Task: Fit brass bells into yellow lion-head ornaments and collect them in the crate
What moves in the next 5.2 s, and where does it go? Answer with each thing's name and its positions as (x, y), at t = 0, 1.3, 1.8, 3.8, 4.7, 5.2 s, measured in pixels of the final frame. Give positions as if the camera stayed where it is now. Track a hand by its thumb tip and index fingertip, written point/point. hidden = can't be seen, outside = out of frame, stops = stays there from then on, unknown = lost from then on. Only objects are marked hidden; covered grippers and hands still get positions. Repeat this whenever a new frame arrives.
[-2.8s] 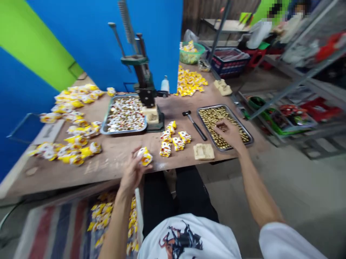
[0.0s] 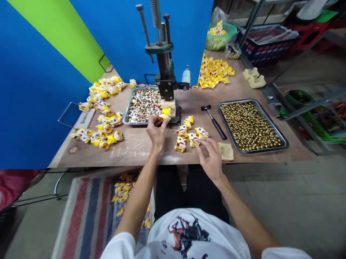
yellow lion-head ornament: (165, 114) (173, 111) (172, 111) (161, 140) stops
yellow lion-head ornament: (115, 137) (115, 137) (115, 137) (116, 136) (159, 152) (168, 156)
small brass bell: hidden hidden hidden (252, 124) (177, 152) (174, 159)
left hand: (168, 118)/(160, 116) (167, 121)/(161, 114) (179, 113)/(160, 103) (120, 141)/(116, 133) (169, 157)/(155, 144) (162, 153)/(167, 147)
right hand: (198, 146)/(196, 141) (225, 155)/(223, 150) (224, 151)/(220, 145) (249, 122)/(252, 124) (177, 157)/(178, 151) (177, 162)/(172, 159)

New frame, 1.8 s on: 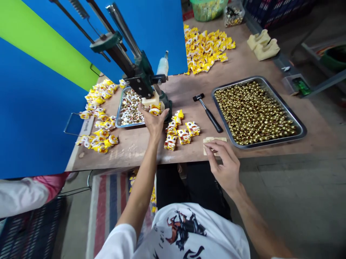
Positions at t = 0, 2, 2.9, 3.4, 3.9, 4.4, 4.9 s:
yellow lion-head ornament: (155, 109) (147, 141) stops
yellow lion-head ornament: (111, 140) (113, 140) (147, 153) (156, 155) (159, 157) (157, 162) (160, 138)
small brass bell: hidden (248, 112) (154, 156) (148, 166) (152, 171) (152, 176) hidden
left hand: (166, 110)/(142, 102) (114, 145)/(110, 138) (146, 163)/(137, 148) (138, 160)/(145, 151) (141, 173)/(152, 164) (142, 183)/(148, 174) (125, 163)/(114, 155)
right hand: (209, 150)/(204, 145) (243, 112)/(250, 112) (153, 163)/(158, 155) (152, 168)/(145, 167) (158, 173)/(149, 171) (158, 178)/(149, 173) (155, 157)/(154, 153)

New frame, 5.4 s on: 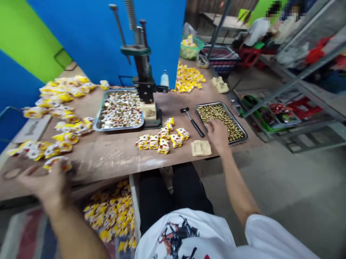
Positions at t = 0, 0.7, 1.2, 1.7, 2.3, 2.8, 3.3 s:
yellow lion-head ornament: (104, 154) (167, 146) (171, 152) (167, 166) (125, 148) (132, 146) (132, 146)
yellow lion-head ornament: hidden hidden (59, 149) (59, 149) (59, 149) (66, 144) (72, 166)
small brass bell: hidden (217, 123) (179, 153) (173, 172) hidden hidden hidden
right hand: (204, 126)/(202, 124) (214, 127)/(212, 123) (179, 157)/(181, 155) (175, 176)/(171, 170) (178, 150)/(174, 142) (211, 129)/(210, 129) (216, 126)/(217, 127)

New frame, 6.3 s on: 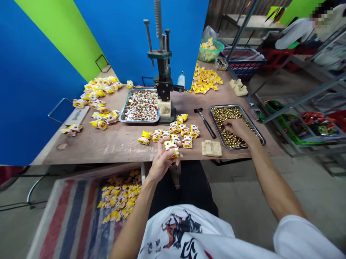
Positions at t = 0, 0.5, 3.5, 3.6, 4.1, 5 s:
yellow lion-head ornament: (171, 148) (176, 150) (141, 144) stops
yellow lion-head ornament: (106, 117) (106, 117) (109, 119) (129, 127) (172, 145) (156, 143)
small brass bell: (225, 124) (185, 152) hidden hidden hidden hidden
small brass bell: hidden hidden (223, 126) (197, 131) (178, 148) hidden
left hand: (175, 150)/(170, 139) (183, 154)/(173, 144) (99, 113)/(107, 112) (118, 118)/(127, 118) (167, 136)/(169, 133) (121, 142)/(119, 140)
right hand: (227, 127)/(223, 126) (187, 154)/(184, 152) (220, 127)/(221, 124) (200, 132)/(199, 129) (180, 150)/(176, 146) (168, 152)/(161, 152)

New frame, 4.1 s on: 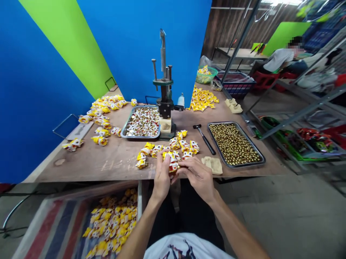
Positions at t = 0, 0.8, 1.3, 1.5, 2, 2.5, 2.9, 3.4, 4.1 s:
yellow lion-head ornament: (172, 162) (158, 160) stops
yellow lion-head ornament: (116, 131) (116, 131) (116, 130) (107, 125) (163, 164) (169, 171) (167, 174) (169, 173) (172, 172)
small brass bell: hidden hidden hidden hidden (218, 147) (182, 169) (176, 176) (176, 176) (179, 176)
left hand: (168, 153)/(169, 150) (122, 159)/(120, 156) (129, 130)/(122, 128) (118, 128)/(105, 120) (169, 172)/(160, 155) (174, 181)/(171, 160) (167, 165)/(168, 164) (169, 165)/(170, 165) unknown
right hand: (180, 168)/(177, 164) (168, 169)/(162, 169) (218, 145)/(215, 144) (224, 146)/(221, 145) (220, 150)/(217, 146) (181, 174)/(183, 168) (174, 180)/(177, 177) (175, 180)/(177, 177) (183, 179)/(179, 183)

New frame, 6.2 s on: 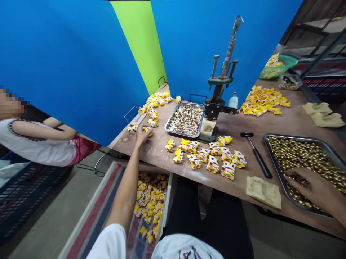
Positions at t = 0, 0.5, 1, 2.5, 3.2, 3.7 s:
yellow lion-head ornament: (146, 130) (198, 147) (230, 169) (209, 170) stops
yellow lion-head ornament: (153, 122) (153, 122) (153, 122) (153, 122) (149, 123) (192, 158)
small brass bell: (285, 174) (270, 171) (241, 180) hidden hidden hidden
left hand: (154, 129)/(149, 126) (203, 155)/(198, 135) (233, 169)/(225, 157) (153, 136)/(148, 134) (151, 118)/(149, 123) (196, 149)/(199, 151)
right hand: (283, 179)/(285, 176) (273, 175)/(271, 168) (241, 182)/(240, 178) (219, 172)/(213, 168) (290, 173)/(280, 170) (298, 167)/(294, 168)

